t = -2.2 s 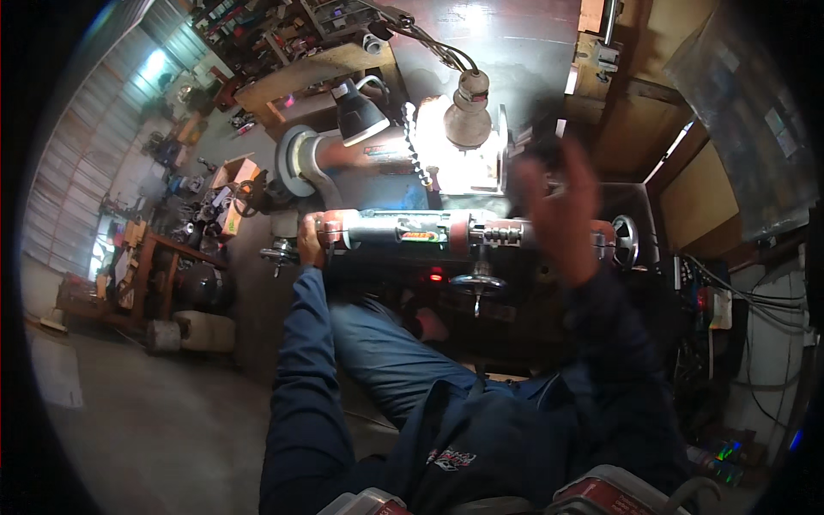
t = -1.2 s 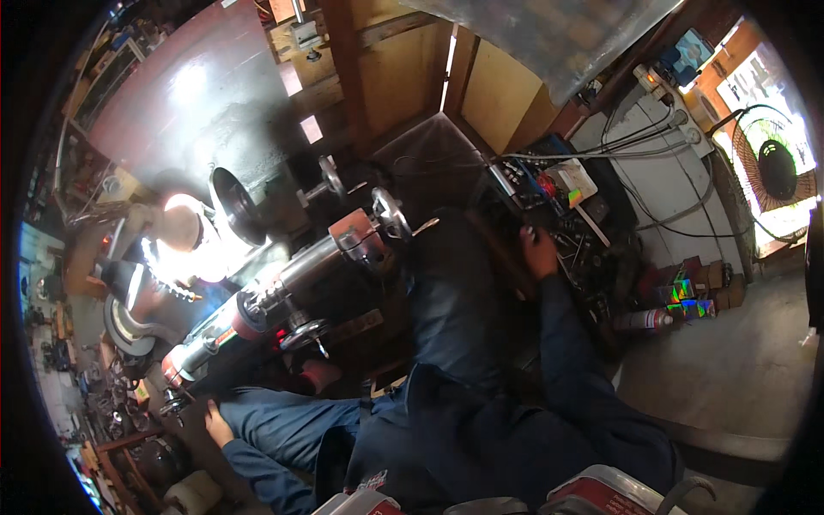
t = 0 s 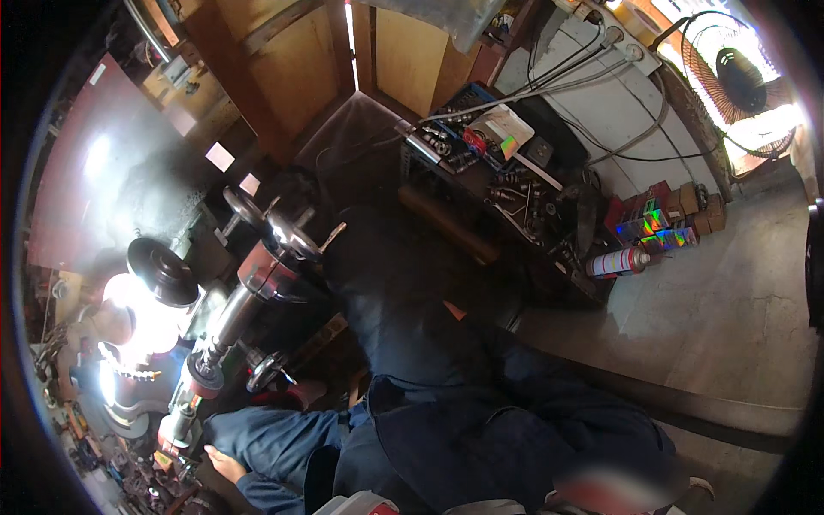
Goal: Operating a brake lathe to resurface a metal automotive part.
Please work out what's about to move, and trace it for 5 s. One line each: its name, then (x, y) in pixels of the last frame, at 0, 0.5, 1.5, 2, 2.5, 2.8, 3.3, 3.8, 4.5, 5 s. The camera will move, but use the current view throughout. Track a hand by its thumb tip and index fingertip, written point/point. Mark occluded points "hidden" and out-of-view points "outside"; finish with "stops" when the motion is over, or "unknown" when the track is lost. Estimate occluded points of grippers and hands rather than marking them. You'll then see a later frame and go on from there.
short dark metal camshaft: (510, 196) (510, 196) (506, 186) (326, 343) (248, 415) (254, 401) (448, 214) (482, 184) stops
left hand: (210, 445)/(210, 448) (212, 425)/(195, 435) (255, 420)/(228, 418) (321, 338)/(325, 311) (250, 411)/(239, 371) (259, 395)/(252, 363) (313, 374)/(306, 351) (255, 438)/(229, 435) (235, 425)/(215, 429) (251, 436)/(222, 440)
right hand: (425, 290)/(427, 282) (425, 298)/(422, 299) (489, 188)/(523, 175) (394, 318)/(381, 279) (386, 272)/(406, 219) (375, 277)/(378, 233) (436, 206)/(430, 214) (456, 198)/(475, 186) (412, 282)/(405, 290) (411, 272)/(419, 278)

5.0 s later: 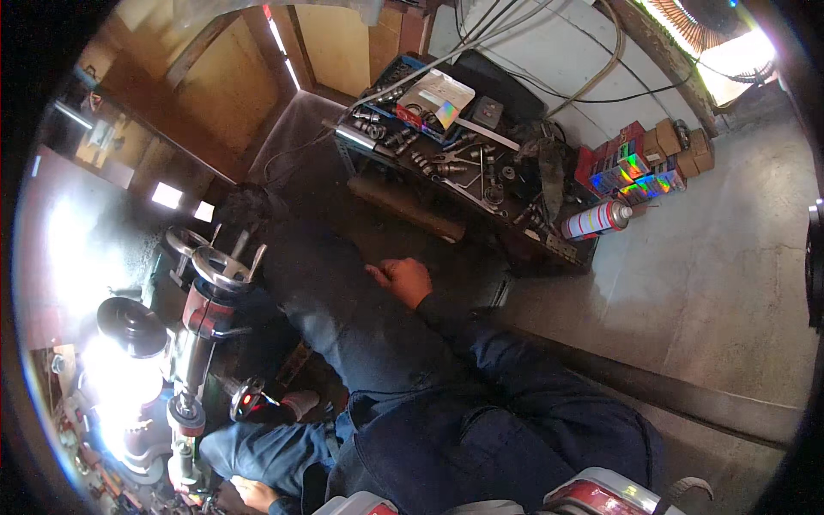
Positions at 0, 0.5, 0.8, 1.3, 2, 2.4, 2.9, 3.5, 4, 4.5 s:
short steel camshaft with bearing: hidden hidden hidden hidden hidden hidden (528, 158) (452, 169) (272, 455) (211, 429)
chrome tailstock handwheel with crank: (221, 268) (221, 268) (221, 268) (221, 268) (221, 268) (221, 268) (221, 268) (221, 268) (221, 268) (240, 236)
left hand: (255, 458)/(230, 466) (283, 473)/(256, 476) (276, 474)/(249, 479) (271, 469)/(241, 474) (255, 464)/(223, 472) unknown
right hand: (369, 270)/(381, 274) (369, 234)/(395, 190) (300, 316)/(308, 235) (292, 318)/(278, 258) (299, 300)/(294, 239) unknown

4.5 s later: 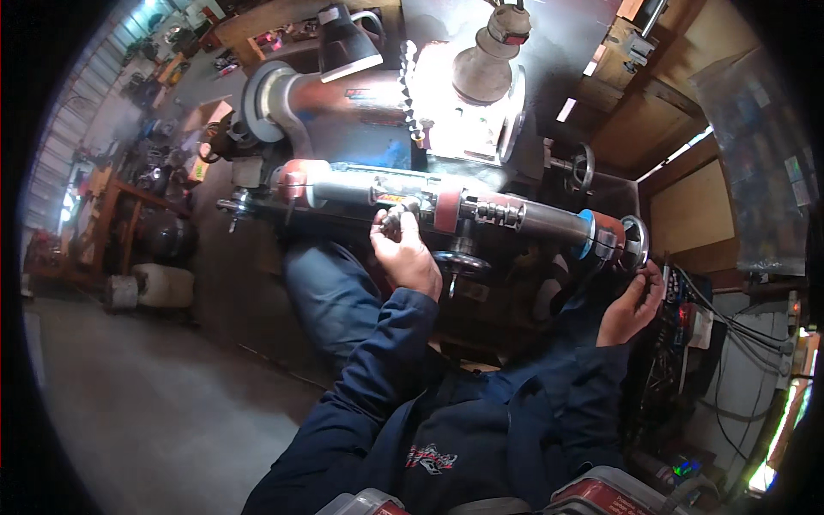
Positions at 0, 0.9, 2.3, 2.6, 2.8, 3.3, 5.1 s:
short steel camshaft with bearing: (394, 220) (406, 202) (415, 200) (465, 235) (500, 260) (576, 320) (413, 209)
left hand: (404, 213)/(384, 208) (415, 209)/(401, 199) (268, 180)/(286, 171) (225, 198)/(220, 193) (356, 214)/(384, 203) (579, 334)/(572, 327) (416, 216)/(403, 208)
right hand: (644, 276)/(649, 263) (653, 288)/(661, 279) (421, 210)/(417, 184) (407, 224)/(390, 202) (420, 281)/(414, 266) (637, 350)/(663, 336) (661, 360)/(667, 358)

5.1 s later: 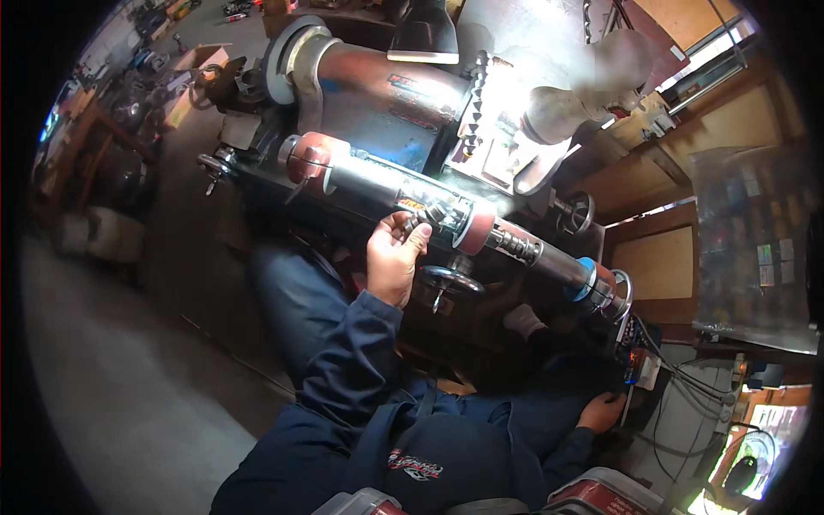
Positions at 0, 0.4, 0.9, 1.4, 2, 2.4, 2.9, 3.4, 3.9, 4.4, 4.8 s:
short steel camshaft with bearing: (422, 219) (426, 212) (423, 215) (431, 209) stops
left hand: (425, 226)/(410, 214) (432, 217)/(423, 204) (435, 209)/(428, 206) (403, 213)/(405, 218) (295, 155)/(308, 130) (301, 134)/(316, 147) (300, 139)/(311, 146) (297, 138)/(317, 142) stops
right hand: (613, 394)/(618, 393) (611, 398)/(618, 395) (500, 265)/(511, 233) (437, 223)/(440, 196) (445, 223)/(445, 192) stops

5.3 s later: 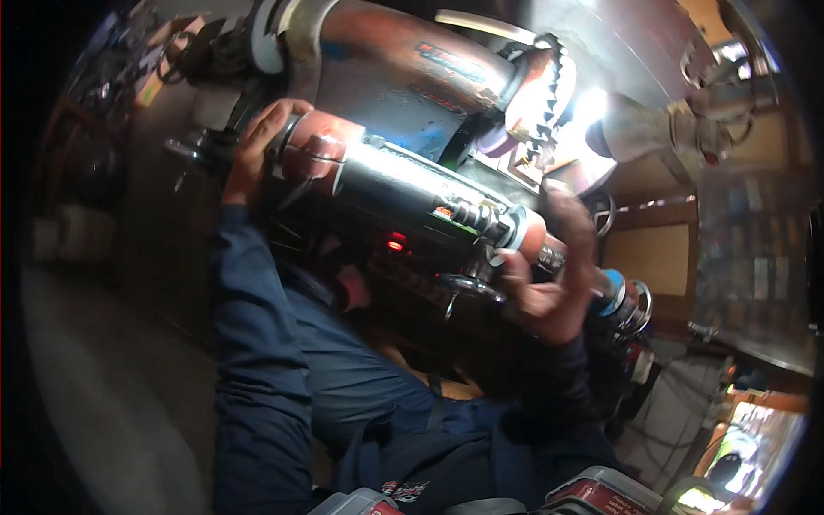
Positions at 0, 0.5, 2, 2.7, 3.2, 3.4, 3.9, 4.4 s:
left hand: (284, 113)/(312, 112) (269, 124)/(265, 115) (439, 277)/(483, 235) (445, 275)/(487, 228) (445, 280)/(484, 237) (453, 276)/(483, 236) (443, 261)/(466, 240) (447, 231)/(471, 186)
right hand: (521, 250)/(557, 202) (647, 303)/(652, 290) (648, 298)/(646, 286) (647, 295)/(645, 284) (644, 288)/(640, 280) (642, 285)/(638, 279) (637, 273)/(633, 276) (648, 287)/(642, 281)

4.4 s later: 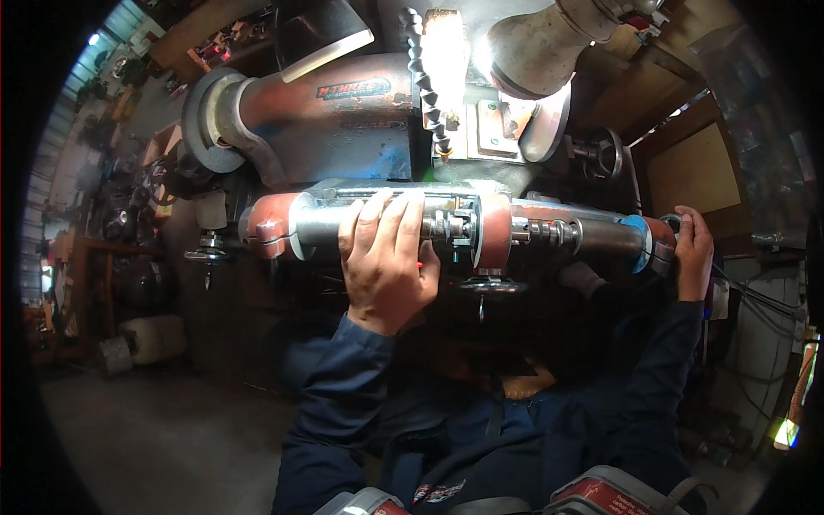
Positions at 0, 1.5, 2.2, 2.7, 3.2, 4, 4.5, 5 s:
left hand: (423, 246)/(420, 196) (424, 215)/(429, 209) (468, 263)/(438, 200) stops
right hand: (687, 214)/(680, 207) (538, 233)/(525, 211) (686, 244)/(689, 231) (685, 240)/(686, 230) stops

